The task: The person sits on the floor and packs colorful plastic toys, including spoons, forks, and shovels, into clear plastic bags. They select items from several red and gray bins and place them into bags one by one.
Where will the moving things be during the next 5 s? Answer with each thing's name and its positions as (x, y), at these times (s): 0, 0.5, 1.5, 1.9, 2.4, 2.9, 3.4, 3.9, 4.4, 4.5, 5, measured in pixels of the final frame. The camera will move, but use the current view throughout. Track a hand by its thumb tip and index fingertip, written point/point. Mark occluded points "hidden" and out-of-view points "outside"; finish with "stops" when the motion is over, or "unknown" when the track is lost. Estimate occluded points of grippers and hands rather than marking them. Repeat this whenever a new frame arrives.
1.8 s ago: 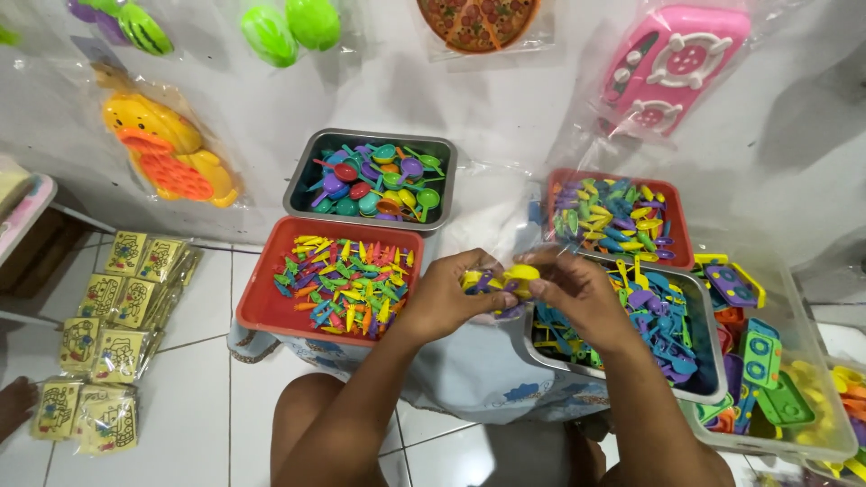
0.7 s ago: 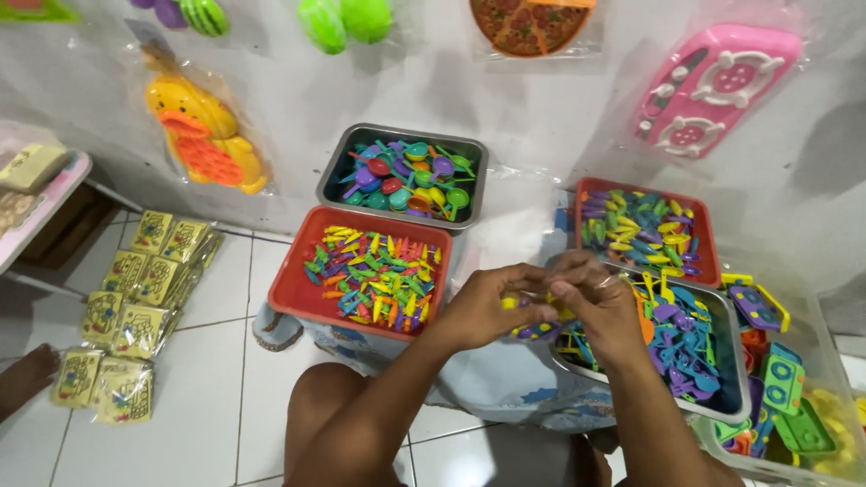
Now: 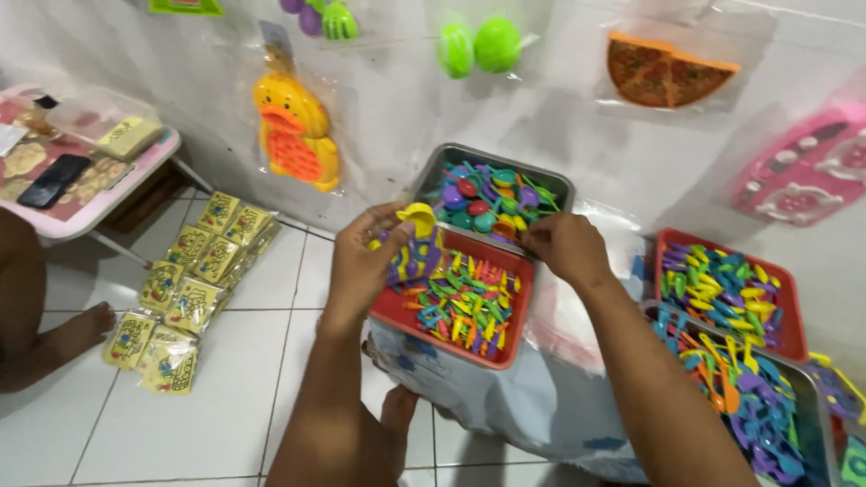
clear plastic bag with purple and yellow toys: (417, 243) (460, 254) (656, 346) (653, 346) (640, 340) (647, 353) (647, 347) (637, 342) (644, 357) (642, 360) (630, 357)
orange toy ladle: hidden (538, 200) (823, 298) (762, 265) (795, 266) (701, 258) (657, 316) (643, 307) (640, 325) (626, 335) (617, 329)
left hand: (418, 233)/(409, 206) (466, 250)/(463, 218) (644, 355)/(648, 333) (641, 356)/(647, 332) (629, 348)/(638, 324) (641, 353)/(652, 329) (643, 350)/(648, 328) (639, 343)/(643, 321) (649, 363)/(649, 337) (648, 367)/(647, 343) (635, 336)/(640, 330)
right hand: (526, 241)/(527, 238) (544, 220)/(546, 210) outside (837, 252)/(846, 246) (852, 250)/(864, 243) (746, 235)/(737, 229) (744, 235)/(746, 223) (690, 298)/(698, 276) (681, 322)/(696, 320) (662, 332)/(679, 327) (667, 332)/(673, 312)

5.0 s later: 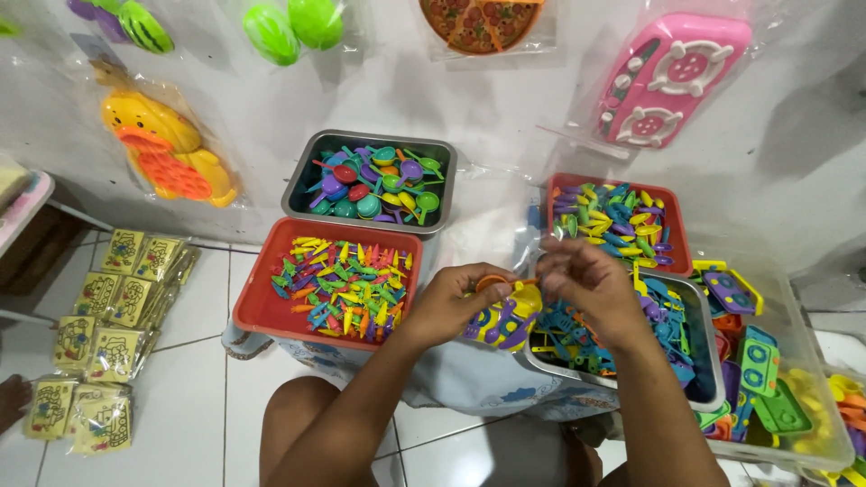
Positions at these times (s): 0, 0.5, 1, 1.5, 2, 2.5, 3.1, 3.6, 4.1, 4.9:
clear plastic bag with purple and yellow toys: (511, 308) (505, 306) (503, 297) (503, 301) (484, 271) (480, 255) (516, 295) (535, 294) (531, 298) (517, 323)
orange toy ladle: (492, 284) (493, 285) (494, 278) (494, 282) (462, 263) (459, 253) (491, 288) (492, 296) (490, 301) (495, 311)
pair of yellow toy bananas: hidden hidden hidden hidden hidden hidden (652, 228) (668, 255) (622, 255) (594, 249)
left hand: (508, 288)/(516, 280) (509, 309)/(511, 269) (508, 301)/(509, 271) (503, 300)/(507, 262) (482, 274)/(482, 237) (486, 269)/(486, 234) (507, 304)/(519, 275) (508, 310)/(518, 286) (505, 315)/(518, 286) (505, 330)/(517, 303)
right hand: (541, 276)/(546, 255) (520, 286)/(528, 277) (522, 278)/(529, 271) (515, 285)/(516, 276) (608, 247)/(612, 229) (597, 238)/(590, 224) (661, 251)/(675, 227) (684, 273)/(700, 257) (639, 270)/(638, 255) (608, 261)/(609, 249)

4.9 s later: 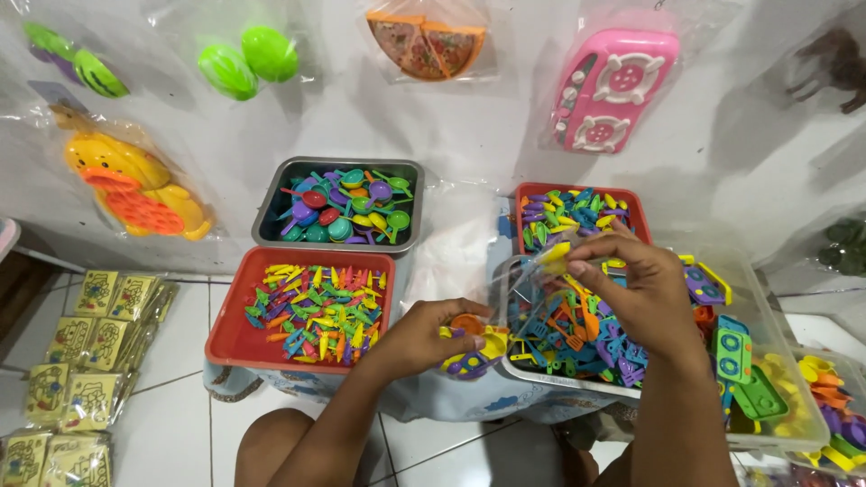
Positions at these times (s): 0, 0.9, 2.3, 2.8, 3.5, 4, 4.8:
orange toy ladle: (468, 325) (475, 320) (465, 311) (459, 314) (466, 306) hidden hidden
pair of yellow toy bananas: (556, 257) (513, 275) (491, 287) (481, 301) (483, 296) (476, 308) (470, 319)
left hand: (479, 343)/(489, 315) (492, 339)/(499, 316) (491, 329)/(490, 308) (493, 328)/(488, 315) (487, 331)/(488, 304) (488, 334)/(493, 310) (481, 324)/(488, 308)
right hand: (570, 267)/(570, 256) (581, 239)/(596, 225) (503, 270)/(502, 270) (489, 277)/(494, 287) (498, 279)/(496, 284) (482, 292)/(490, 283) (511, 277)/(510, 269)

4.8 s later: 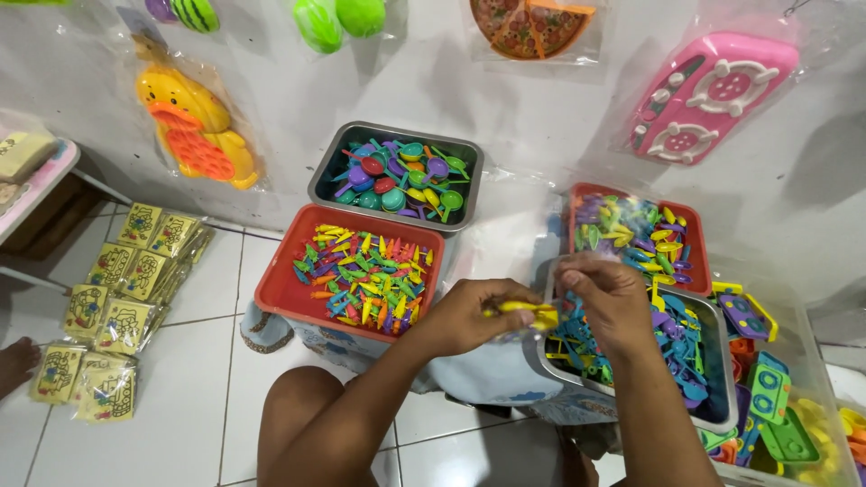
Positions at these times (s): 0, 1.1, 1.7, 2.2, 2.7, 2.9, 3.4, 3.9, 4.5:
clear plastic bag with purple and yellow toys: (530, 315) (457, 285) (218, 279) (187, 285) (411, 288) (480, 270) (348, 230) (213, 217) (269, 244)
pair of yellow toy bananas: (520, 308) (457, 294) (222, 287) (191, 292) (408, 301) (481, 276) (345, 222) (221, 239) (270, 251)
small green toy vegetables: hidden hidden hidden hidden (577, 238) (627, 262) hidden hidden hidden
left hand: (531, 315)/(540, 301) (417, 224)/(434, 200) (185, 203)/(208, 186) (141, 209)/(162, 188) (417, 201)/(436, 179) (490, 206)/(506, 184) (256, 116)/(266, 91) (151, 151)/(161, 131) (196, 150)/(206, 125)
right hand: (564, 273)/(564, 265) (487, 318)/(484, 287) (421, 292)/(415, 278) (406, 293)/(404, 281) (576, 254)/(581, 240) (627, 277)/(624, 257) (435, 290)/(433, 281) (404, 314)/(398, 301) (411, 280)/(399, 260)

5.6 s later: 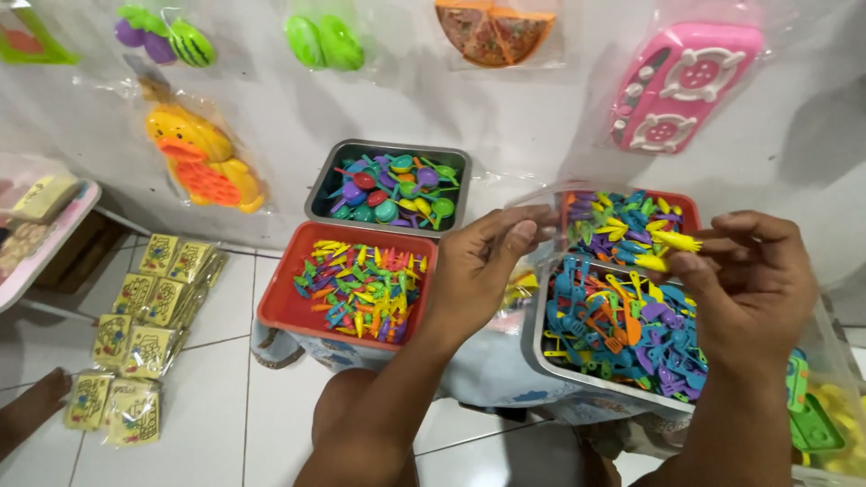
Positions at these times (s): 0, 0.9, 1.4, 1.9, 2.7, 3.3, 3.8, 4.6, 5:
clear plastic bag with purple and yellow toys: (528, 277) (536, 312) (535, 313) (514, 297) (558, 330) (527, 316) (528, 323) (520, 312) (519, 300)
orange toy ladle: hidden hidden hidden hidden (536, 309) (505, 285) (508, 303) (499, 283) (496, 276)
pair of yellow toy bananas: (522, 283) hidden hidden (509, 316) (541, 317) (516, 290) (518, 311) (510, 288) (505, 282)
small yellow toy vegetables: (673, 245) (612, 269) (584, 277) (562, 258) (626, 236) (615, 234) (613, 246) (550, 272) (548, 264)
left hand: (531, 229)/(548, 216) (566, 289)/(576, 280) (560, 285)/(572, 262) (532, 244)/(545, 226) (553, 343)/(568, 298) (534, 310)/(532, 284) (534, 336)/(539, 303) (530, 302)/(530, 281) (523, 292)/(527, 274)
right hand: (679, 251)/(708, 234) (627, 280)/(629, 268) (604, 277)/(579, 267) (557, 275)/(566, 256) (628, 247)/(634, 239) (616, 246)/(620, 240) (625, 246)/(617, 238) (562, 268)/(554, 257) (536, 282)/(536, 260)

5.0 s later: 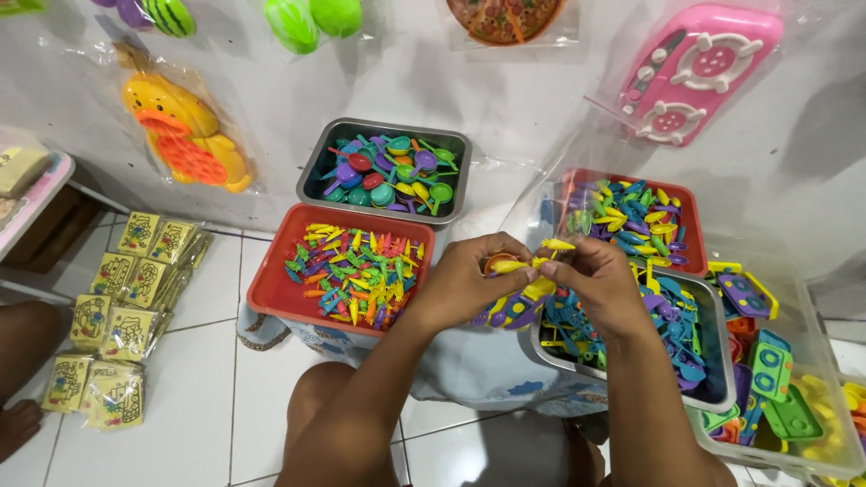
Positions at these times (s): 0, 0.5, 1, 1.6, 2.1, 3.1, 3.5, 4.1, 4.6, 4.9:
clear plastic bag with purple and yellow toys: (522, 287) (523, 280) (526, 277) (519, 263) (512, 263) (516, 278) (519, 278) (515, 277) (520, 275) (519, 284)
orange toy ladle: (501, 261) (496, 255) (501, 250) (489, 247) (482, 249) (490, 255) (494, 259) (493, 257) (496, 258) (498, 262)
pair of yellow toy bananas: (510, 268) (503, 262) (507, 259) (500, 254) (491, 256) (498, 263) (502, 267) stops
small yellow toy vegetables: (552, 250) (547, 247) (550, 241) (537, 229) (532, 232) (545, 247) (540, 250) (535, 245) (535, 245) (538, 253)
left hand: (529, 279)/(532, 260) (522, 272)/(525, 255) (527, 267)/(532, 245) (524, 265)/(519, 244) (516, 269)/(511, 251) (519, 278)/(520, 256) (525, 284)/(521, 261) (521, 280)/(522, 254) (526, 281)/(522, 252) (529, 284)/(526, 262)
right hand: (540, 269)/(540, 246) (562, 254)/(560, 247) (560, 252)/(557, 249) (558, 241)/(553, 254) (543, 247)/(543, 258) (553, 259)/(559, 248) (559, 245)/(559, 252) (556, 237)/(551, 244) stops

